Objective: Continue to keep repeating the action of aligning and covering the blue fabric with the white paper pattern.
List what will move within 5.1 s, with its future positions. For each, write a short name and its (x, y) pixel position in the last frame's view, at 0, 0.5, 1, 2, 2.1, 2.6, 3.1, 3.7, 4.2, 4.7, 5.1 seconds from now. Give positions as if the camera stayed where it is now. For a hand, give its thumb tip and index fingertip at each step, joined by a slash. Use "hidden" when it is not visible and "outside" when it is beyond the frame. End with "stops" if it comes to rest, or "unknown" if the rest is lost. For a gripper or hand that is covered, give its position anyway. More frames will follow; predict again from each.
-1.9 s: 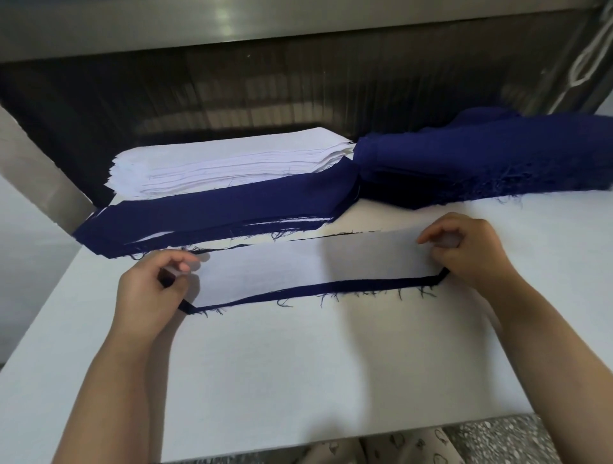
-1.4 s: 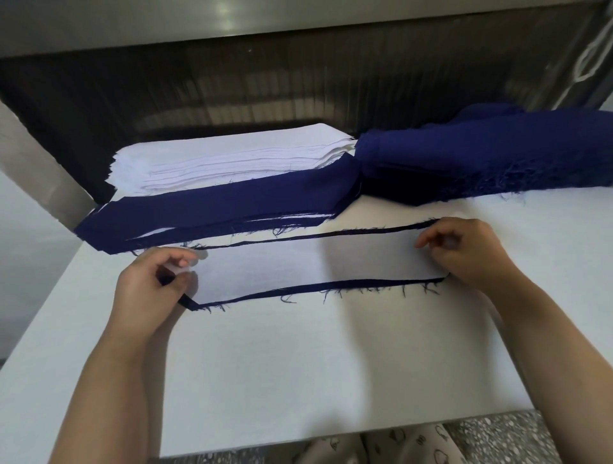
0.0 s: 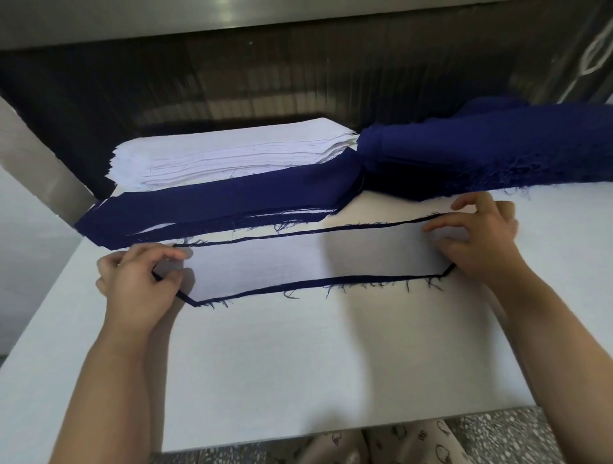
white paper pattern piece: (232, 142) (232, 142) (232, 142) (239, 141) (245, 141) (265, 165) (307, 228) (320, 261) (315, 258) stops
left hand: (168, 267)/(186, 255) (160, 231)/(165, 216) (177, 151)/(170, 142) (180, 162)/(171, 164) (177, 157)/(172, 161) (161, 187)/(171, 178) (190, 244)/(192, 242) (185, 265)/(196, 257) (179, 264)/(189, 253) (179, 267)/(189, 255) (176, 271)/(188, 259)
right hand: (444, 234)/(425, 227) (395, 211)/(380, 203) (310, 146)/(313, 119) (322, 122)/(315, 120) (326, 125)/(320, 120) (358, 142)/(344, 137) (436, 204)/(418, 209) (456, 239)/(436, 228) (455, 244)/(431, 231) (443, 244)/(424, 234) (441, 245)/(424, 234)

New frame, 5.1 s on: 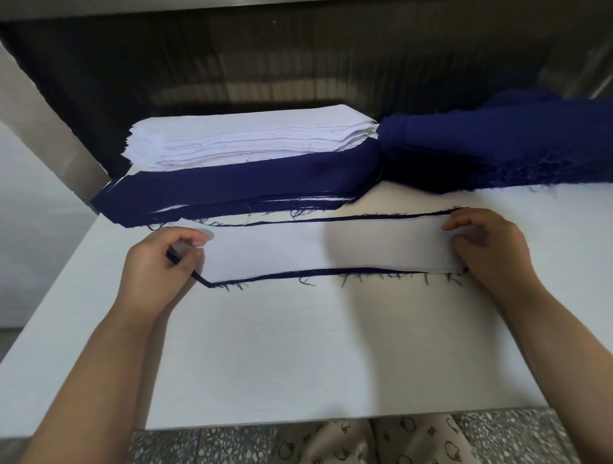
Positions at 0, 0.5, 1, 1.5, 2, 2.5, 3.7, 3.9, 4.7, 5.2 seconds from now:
blue fabric strip: hidden hidden hidden hidden hidden (533, 118) (562, 107) (560, 106) (379, 149) (328, 218)
left hand: (190, 252)/(204, 240) (194, 252)/(206, 242) (196, 251)/(208, 242) (194, 249)/(202, 230) (198, 242)/(198, 228) (244, 192)/(248, 180) (420, 81)/(434, 67) (400, 95)/(420, 111) (236, 176)/(236, 160) (184, 228)/(194, 216)
right hand: (461, 240)/(445, 228) (467, 240)/(447, 224) (463, 238)/(448, 218) (456, 238)/(441, 226) (449, 240)/(438, 230) (445, 150)/(441, 127) (429, 101)/(428, 98) (417, 119)/(414, 110) (491, 140)/(475, 129) (469, 195)/(452, 185)

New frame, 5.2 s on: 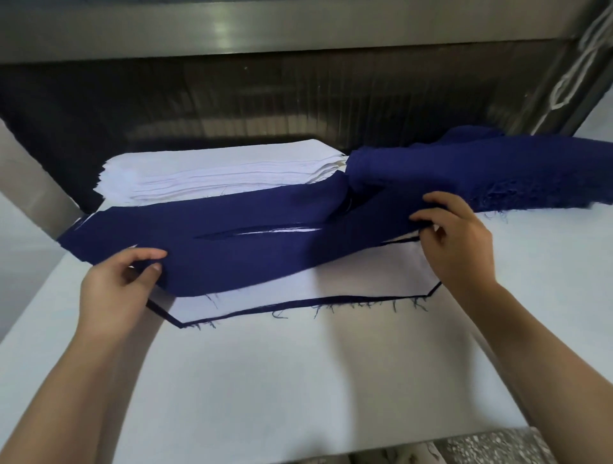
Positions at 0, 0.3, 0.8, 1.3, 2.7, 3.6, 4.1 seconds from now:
blue fabric strip: (297, 252) (294, 272) (295, 275) (297, 276) (298, 277) (295, 276) (261, 220)
left hand: (155, 265)/(165, 254) (153, 277)/(160, 268) (146, 281)/(155, 266) (154, 286)/(163, 278) (151, 294)/(158, 267) (162, 279)/(171, 270) (137, 235)/(122, 216)
right hand: (428, 226)/(412, 216) (434, 267)/(410, 260) (427, 262)/(413, 248) (436, 266)/(418, 252) (429, 264)/(428, 232) (436, 266)/(412, 260) (391, 221)/(372, 218)

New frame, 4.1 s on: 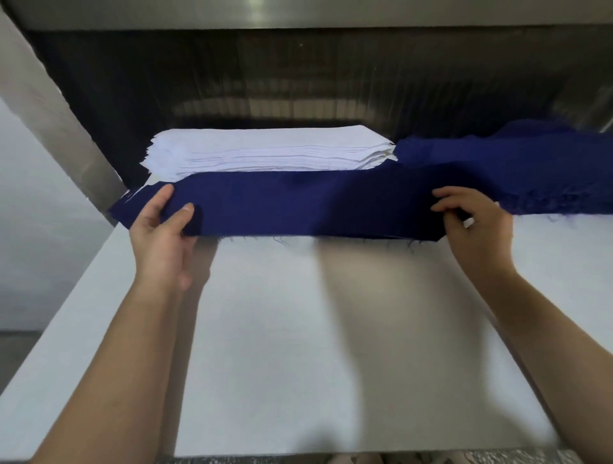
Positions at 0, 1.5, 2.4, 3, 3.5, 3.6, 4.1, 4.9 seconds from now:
blue fabric strip: (311, 204) (268, 193) stops
blue fabric strip: (527, 155) (527, 155) (571, 138) (544, 171) (434, 181) (405, 194) (334, 259) (330, 268)
left hand: (190, 209)/(175, 189) (330, 189)/(316, 159) (383, 199)/(380, 156) (376, 207)/(402, 188) (305, 186)/(312, 184) (284, 210)/(292, 206) (188, 244)/(211, 226) (219, 182)/(207, 174)
right hand: (450, 214)/(430, 210) (445, 150)/(440, 142) (443, 136)/(451, 144) (410, 217)/(400, 193) (425, 202)/(416, 191) (404, 209)/(396, 204) (350, 259)/(345, 249) (364, 187)/(359, 165)

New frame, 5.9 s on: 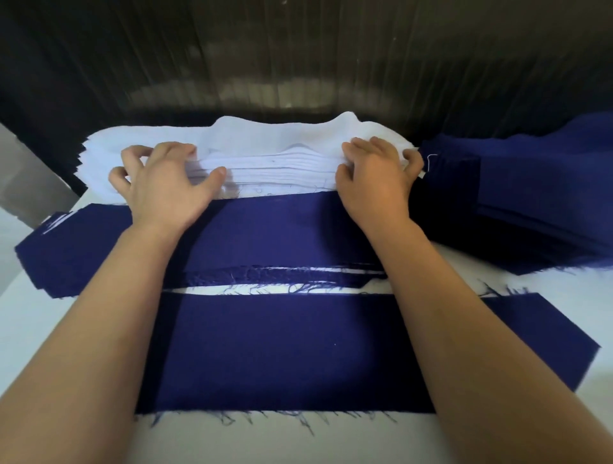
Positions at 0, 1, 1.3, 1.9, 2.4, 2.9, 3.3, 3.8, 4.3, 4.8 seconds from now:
white paper pattern piece: (263, 137) (265, 142) (263, 145) (272, 143) (326, 274) (331, 364) (329, 355) (333, 355) (328, 348) (328, 344)
left hand: (218, 163)/(192, 149) (175, 147)/(173, 139) (171, 151)/(174, 137) (162, 139)/(170, 125) (179, 270)/(189, 245) (170, 334)/(184, 318) (144, 327)/(155, 328) (133, 351)/(150, 321) (134, 341)/(145, 323) (137, 342)/(149, 337)
right hand: (346, 161)/(341, 151) (357, 148)/(358, 146) (359, 143)/(355, 132) (379, 143)/(370, 120) (473, 256)/(443, 244) (556, 309)/(522, 297) (519, 314)/(512, 307) (527, 321)/(503, 321) (537, 334)/(501, 335) (525, 322)/(500, 327)

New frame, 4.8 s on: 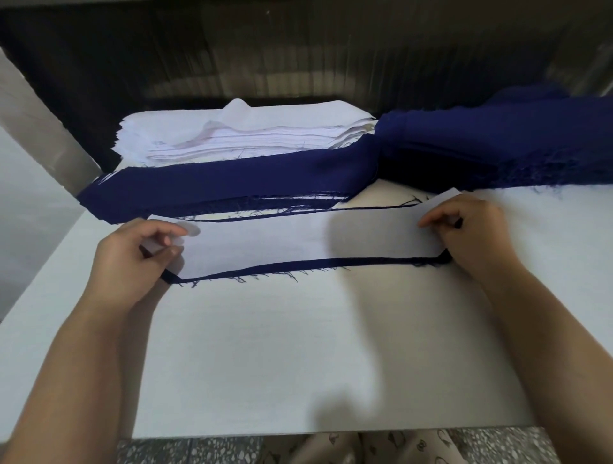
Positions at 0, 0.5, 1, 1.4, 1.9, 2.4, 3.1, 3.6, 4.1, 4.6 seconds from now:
white paper pattern piece: (246, 116) (246, 116) (246, 116) (246, 116) (246, 116) (246, 116) (252, 120) (273, 177) (295, 229) (297, 237)
left hand: (175, 245)/(185, 234) (169, 245)/(186, 237) (160, 251)/(188, 237) (165, 245)/(179, 228) (166, 224)/(173, 209) (203, 172)/(199, 156) (185, 150)/(181, 130) (175, 201)/(189, 193) (159, 238)/(180, 243) (156, 239)/(159, 227)
right hand: (442, 223)/(421, 222) (440, 227)/(418, 222) (436, 226)/(419, 221) (445, 213)/(430, 208) (392, 199)/(381, 192) (331, 134)/(325, 99) (338, 100)/(328, 102) (380, 164)/(363, 160) (430, 224)/(409, 227) (438, 221)/(419, 221)

